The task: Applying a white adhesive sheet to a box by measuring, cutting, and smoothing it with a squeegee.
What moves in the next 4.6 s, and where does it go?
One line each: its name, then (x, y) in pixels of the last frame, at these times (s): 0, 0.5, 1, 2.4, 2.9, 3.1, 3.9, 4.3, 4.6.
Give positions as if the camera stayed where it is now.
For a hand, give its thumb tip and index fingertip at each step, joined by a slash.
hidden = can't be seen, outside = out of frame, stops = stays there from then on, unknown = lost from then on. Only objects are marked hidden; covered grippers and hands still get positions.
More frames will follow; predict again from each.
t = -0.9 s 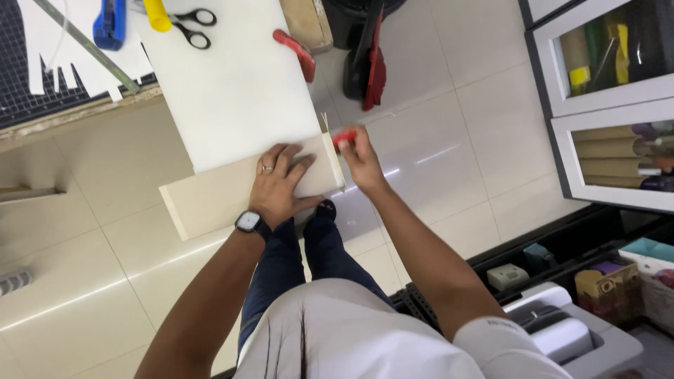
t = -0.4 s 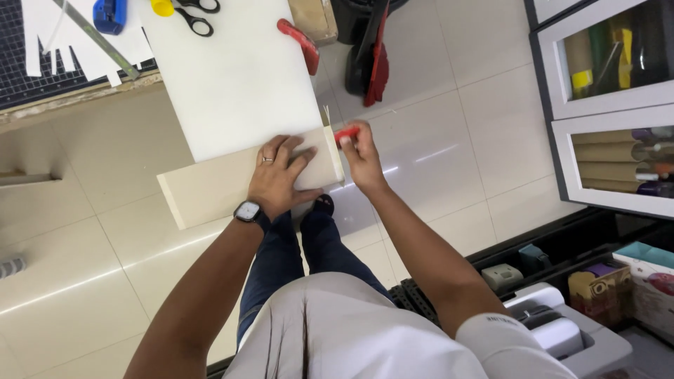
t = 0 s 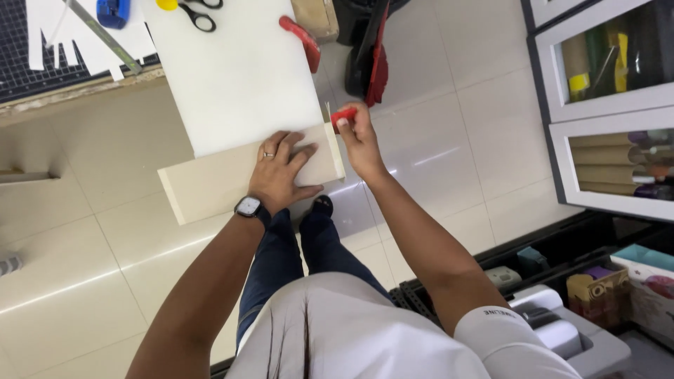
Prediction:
red squeegee: (343, 118) (344, 120) (382, 158) (335, 158) (336, 167) (335, 176) (331, 170) (333, 146) (322, 126)
left hand: (319, 187)/(316, 146) (318, 186)/(315, 145) (329, 173)/(350, 154) (321, 184)/(318, 151) (323, 186)/(318, 155) (323, 184)/(318, 155) (321, 185)/(316, 160) stops
right hand: (341, 118)/(342, 112) (343, 120)/(345, 113) (381, 153)/(386, 131) (342, 164)/(333, 153) (344, 169)/(334, 160) (342, 178)/(333, 170) (343, 174)/(330, 167) (344, 153)/(332, 144) (331, 126)/(319, 118)

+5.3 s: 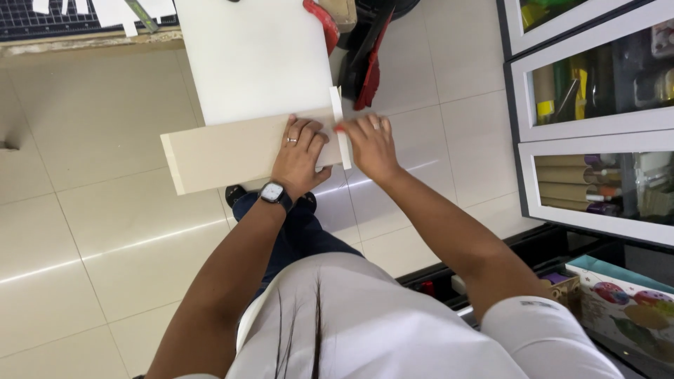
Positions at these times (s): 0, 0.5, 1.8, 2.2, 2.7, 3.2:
red squeegee: (341, 128) (352, 97) (349, 130) (313, 97) (260, 49) (240, 27)
beige cardboard box: (254, 151) (255, 149) (256, 148) (256, 148) (250, 147) (236, 152)
left hand: (327, 166)/(326, 142) (326, 166)/(326, 141) (327, 164)/(326, 138) (327, 166)/(327, 140) (192, 206)/(107, 138) (203, 197)/(171, 125)
right hand: (348, 133)/(338, 125) (352, 94)/(354, 83) (353, 134)/(346, 126) (352, 132)/(341, 124) (272, 52)/(249, 24) (271, 113)/(267, 89)

